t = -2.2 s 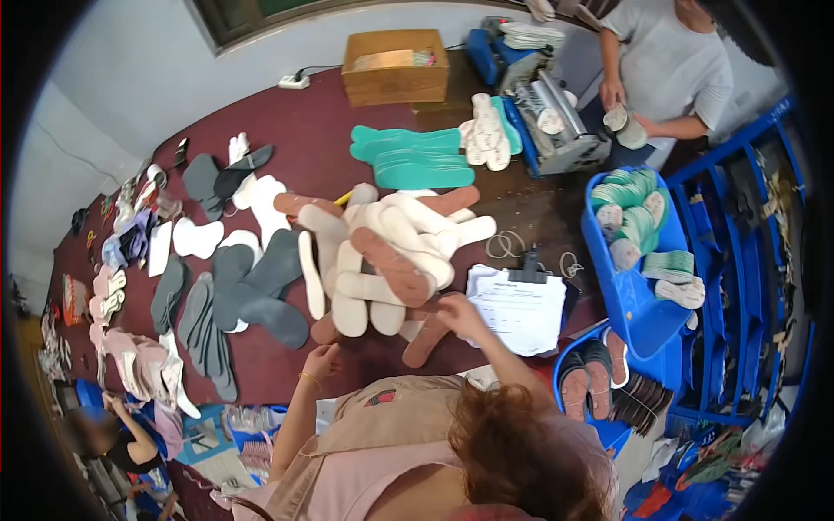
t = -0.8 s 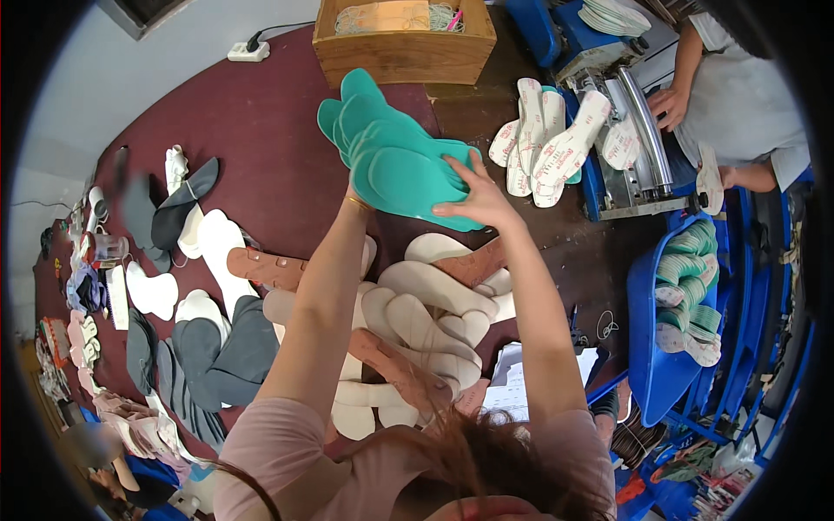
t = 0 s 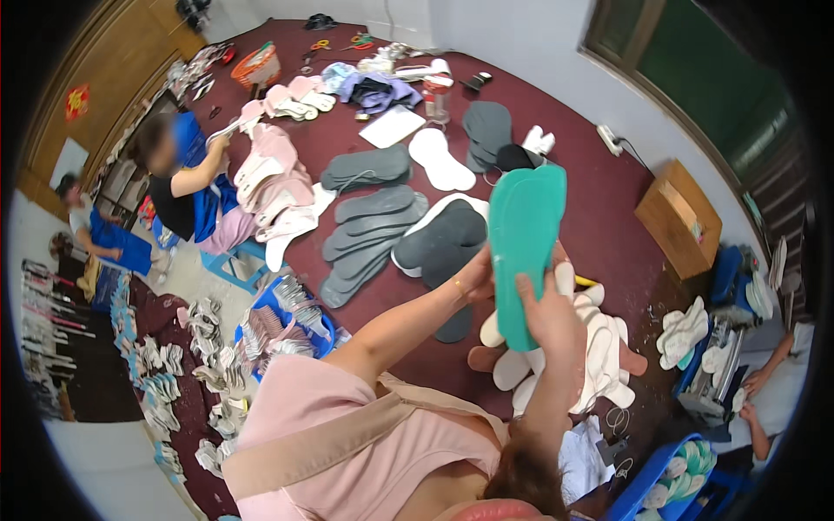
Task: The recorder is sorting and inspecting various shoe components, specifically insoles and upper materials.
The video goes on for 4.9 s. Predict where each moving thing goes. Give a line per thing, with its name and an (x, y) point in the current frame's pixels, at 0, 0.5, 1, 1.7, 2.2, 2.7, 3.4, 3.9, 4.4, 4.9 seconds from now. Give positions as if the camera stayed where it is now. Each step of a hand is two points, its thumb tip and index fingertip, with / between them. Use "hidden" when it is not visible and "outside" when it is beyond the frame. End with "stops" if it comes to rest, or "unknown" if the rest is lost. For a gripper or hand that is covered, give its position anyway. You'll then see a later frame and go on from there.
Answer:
stack of green insoles: (525, 247) (349, 274) (213, 343) (168, 411) (148, 399) (121, 357) (134, 232) (176, 134) (229, 85) (227, 92)
left hand: (497, 232)/(527, 242) (330, 267)/(361, 259) (220, 350)/(231, 330) (176, 429)/(174, 414) (168, 423)/(167, 412) (132, 373)/(136, 363) (140, 242)/(148, 236) (181, 136)/(188, 135) (236, 91)/(244, 94) (228, 117)/(230, 117)
right hand: (521, 276)/(547, 272) (379, 326)/(393, 290) (264, 369)/(259, 340) (195, 393)/(178, 387) (164, 398)/(149, 390) (133, 378)/(122, 363) (131, 259)/(132, 241) (168, 156)/(173, 149) (224, 105)/(233, 98) (179, 194)/(186, 191)

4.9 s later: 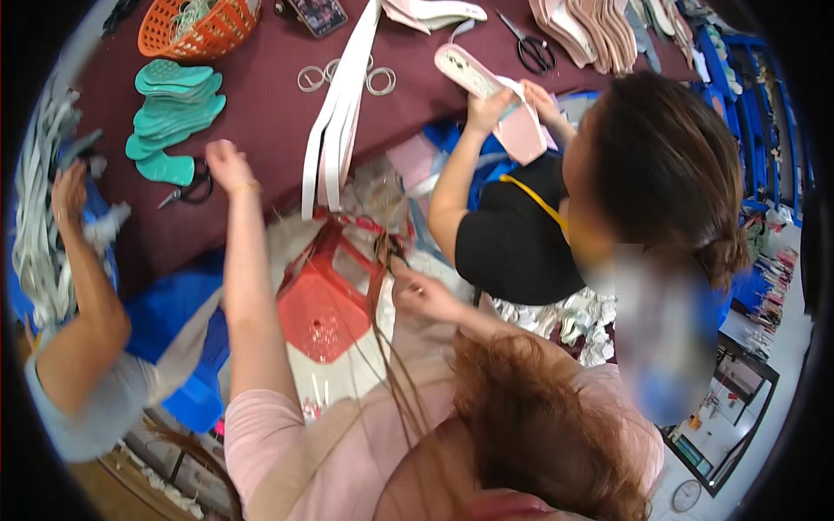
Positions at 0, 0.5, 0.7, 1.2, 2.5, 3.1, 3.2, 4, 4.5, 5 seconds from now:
single green insole: hidden hidden hidden hidden hidden hidden hidden (682, 9) (665, 8) (677, 13)
left hand: (233, 139)/(227, 141) (420, 224)/(438, 217) (402, 228)/(414, 214) (452, 303)/(434, 301) (643, 115)/(642, 112) (641, 81)/(637, 77) (640, 80)/(636, 77) (663, 6)/(660, 8) outside outside
right hand: (404, 292)/(397, 272) (513, 322)/(509, 309) (558, 319)/(557, 307) (569, 329)/(567, 327) (649, 223)/(645, 219) (691, 115)/(686, 113) (692, 107)/(687, 105) (683, 31)/(678, 30) (663, 13)/(664, 21) (669, 19)/(671, 23)

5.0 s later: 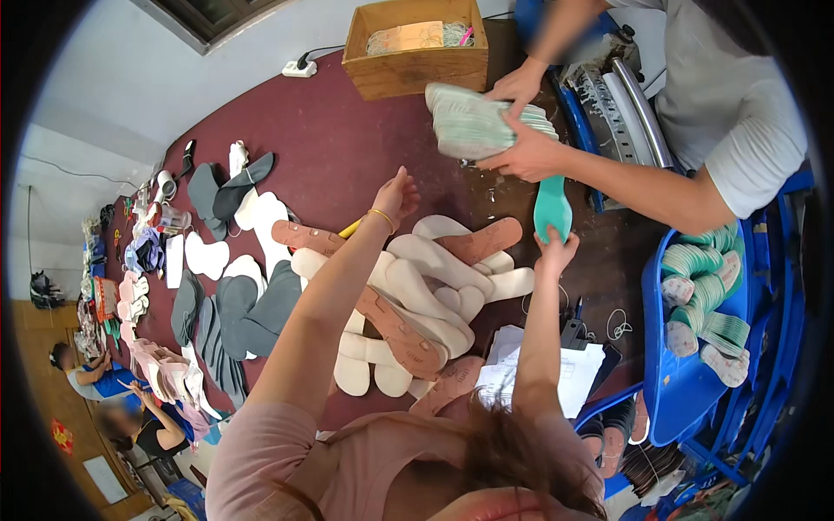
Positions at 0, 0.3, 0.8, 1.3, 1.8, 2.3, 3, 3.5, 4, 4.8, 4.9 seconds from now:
single green insole: (553, 208) (536, 250) (525, 181) (495, 177) (495, 177) hidden hidden hidden hidden hidden hidden
grey fabric insole cover: (273, 352) (273, 352) (273, 352) (273, 352) (278, 354) (278, 383) (298, 405) (301, 413) (301, 410) (315, 420) (315, 420)
brown and white insole: (397, 331) (397, 331) (397, 331) (397, 331) (397, 331) (397, 331) (397, 331) (397, 331) (397, 331) (323, 401) (314, 434)
left hand: (402, 167)/(411, 180) (402, 187)/(414, 198) (351, 284)/(368, 281) (316, 380)/(328, 390) (296, 340)/(298, 334) (314, 384)/(317, 382) (315, 400)/(314, 392) (311, 397)/(307, 392) (311, 384)/(310, 379) (290, 422)/(275, 411) (296, 432)/(278, 415)
right hand: (550, 224)/(560, 230) (536, 274)/(547, 276) (534, 189)/(515, 184) (437, 337)/(437, 328) (417, 394)/(419, 385) (346, 441)/(345, 435) (351, 459)/(348, 456) (361, 425)/(360, 418) (358, 431)/(361, 421) (368, 419)/(374, 410) (350, 421)/(351, 409)

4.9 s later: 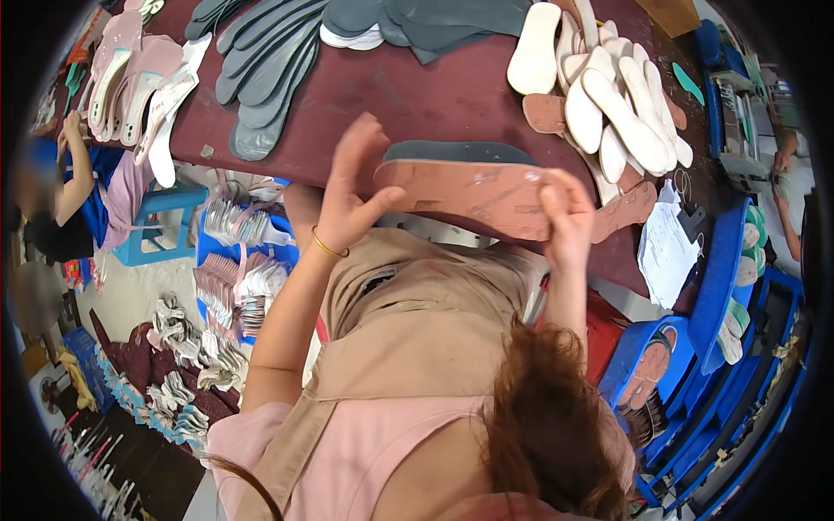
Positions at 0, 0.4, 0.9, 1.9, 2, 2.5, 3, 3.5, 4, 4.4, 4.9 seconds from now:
grey fabric insole cover: (459, 152) (459, 152) (457, 192) (462, 181) (457, 184) (456, 170) (294, 144) (350, 141) stops
grey fabric insole cover: hidden hidden hidden hidden hidden (485, 146) (462, 159) (451, 170) (457, 165) (484, 194) (324, 118)
brown and white insole: (467, 195) (468, 172) (466, 173) (468, 171) (467, 171) (448, 164) (411, 153) (374, 142) (339, 134) stops
left hand: (399, 190)/(382, 139) (419, 196)/(406, 141) (413, 195)/(398, 128) (455, 195)/(467, 166) (452, 194)/(462, 163) (443, 189)/(442, 155) (299, 137)/(300, 124) (352, 164)/(351, 127) (510, 182)/(516, 166) (521, 198)/(528, 178) (260, 115)/(271, 101)
right hand: (553, 191)/(557, 173) (548, 181)/(549, 177) (534, 189)/(539, 183) (487, 143)/(500, 128) (513, 160)/(531, 148) (508, 153)/(516, 139) (512, 176)/(523, 157) (485, 157)/(494, 129) (525, 168)/(541, 164) (541, 187)/(538, 176) (547, 191)/(544, 190)

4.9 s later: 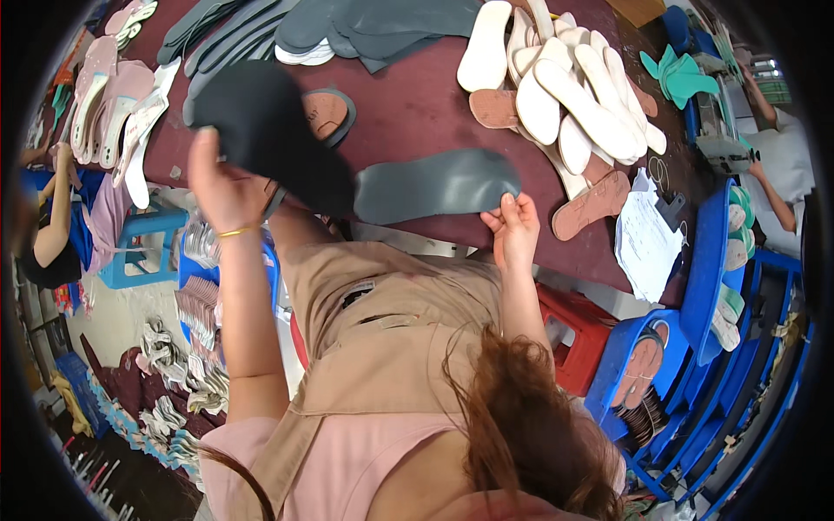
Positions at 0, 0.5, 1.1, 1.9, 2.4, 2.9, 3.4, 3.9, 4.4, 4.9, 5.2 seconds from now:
grey fabric insole cover: (271, 134) (220, 126) (444, 203) (456, 236) (438, 221) (441, 223) (442, 217) (406, 202) (310, 142) (295, 150) (295, 150)
grey fabric insole cover: (437, 185) (499, 156) (478, 151) (478, 151) (478, 151) (478, 151) (478, 151) (478, 151) (471, 155) (453, 164) (442, 161)
brown and white insole: (584, 107) (584, 107) (589, 120) (452, 204) (450, 200) (453, 201) (453, 197) (369, 162) (285, 132) stops
left hand: (210, 136)/(220, 122) (136, 130)/(147, 108) (486, 229)/(494, 218) (392, 224)/(390, 184) (392, 214)/(389, 149) (398, 211)/(417, 168) (441, 215)/(463, 193) (391, 225)/(412, 202) (315, 162)/(311, 126) (402, 168)/(396, 166) (380, 170)/(381, 171)
right hand: (507, 189)/(504, 189) (540, 179)/(536, 180) (619, 154)/(631, 119) (528, 213)/(526, 207) (521, 219)/(525, 216) (512, 221)/(518, 216) (490, 211)/(519, 218) (405, 235)/(402, 190) (424, 171)/(426, 160) (410, 169)/(409, 163) (451, 166)/(450, 156)

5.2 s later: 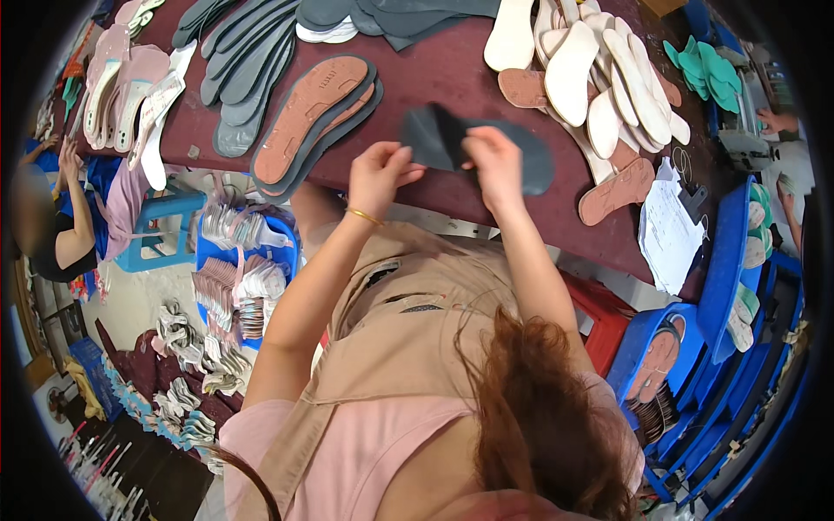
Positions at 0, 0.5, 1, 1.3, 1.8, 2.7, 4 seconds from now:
grey fabric insole cover: (469, 141) (630, 177) (502, 178) (502, 178) (502, 178) (500, 197) (322, 124)
grey fabric insole cover: (427, 143) (404, 164) (394, 161) (382, 163) (382, 163) (382, 163) (452, 165)
brown and white insole: (616, 191) (616, 191) (620, 190) (597, 189) (509, 173) (512, 176) (309, 110)
left hand: (405, 149)/(406, 150) (331, 160)/(327, 151) (459, 204)/(468, 183) (545, 242)/(543, 209) (438, 186)/(441, 141) (488, 193)/(505, 168) (401, 179)/(403, 140)
right hand: (478, 146)/(476, 137) (640, 204)/(639, 183) (603, 187)/(628, 194) (586, 199)/(601, 200) (569, 195)/(573, 190) (553, 195)/(565, 196) (630, 121)/(636, 112)

